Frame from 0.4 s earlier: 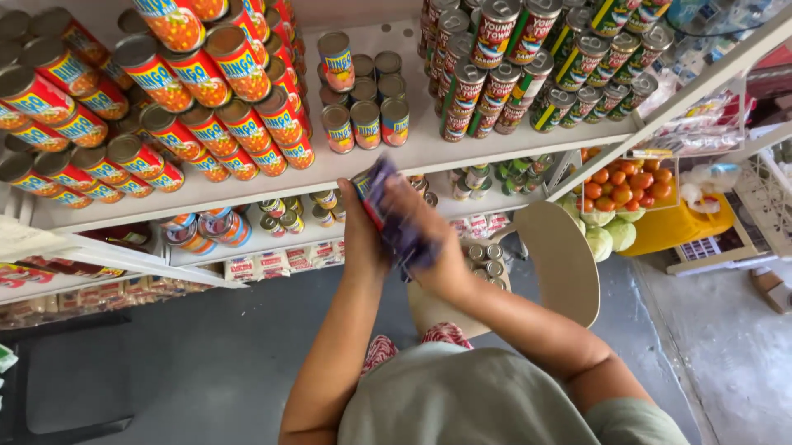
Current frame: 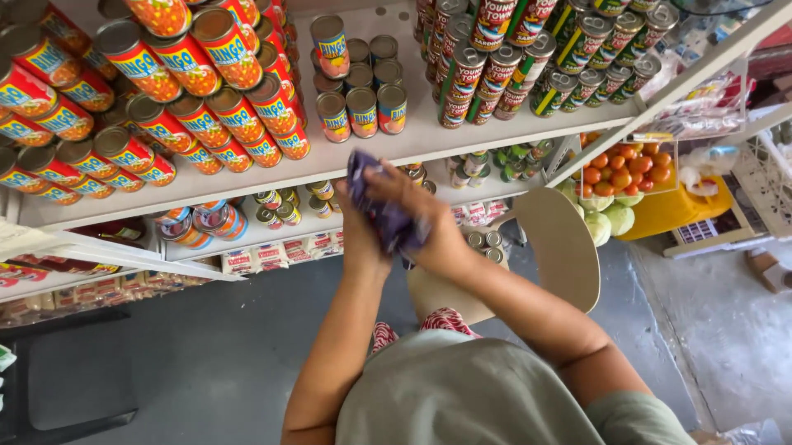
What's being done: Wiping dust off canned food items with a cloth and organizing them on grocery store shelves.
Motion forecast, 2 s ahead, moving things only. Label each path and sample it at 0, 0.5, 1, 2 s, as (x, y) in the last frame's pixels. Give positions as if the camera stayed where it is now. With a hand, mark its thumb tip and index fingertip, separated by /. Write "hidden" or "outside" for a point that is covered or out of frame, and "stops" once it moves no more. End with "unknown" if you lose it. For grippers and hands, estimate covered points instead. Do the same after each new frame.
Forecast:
purple striped cloth: (386, 208) (380, 209) (407, 189) (388, 212)
left hand: (339, 177)/(355, 162) (337, 185)/(367, 175) (345, 176)/(376, 170) (353, 171)/(380, 175)
right hand: (376, 228)/(374, 195) (377, 216)/(372, 184) (389, 204)/(393, 175) (381, 227)/(376, 192)

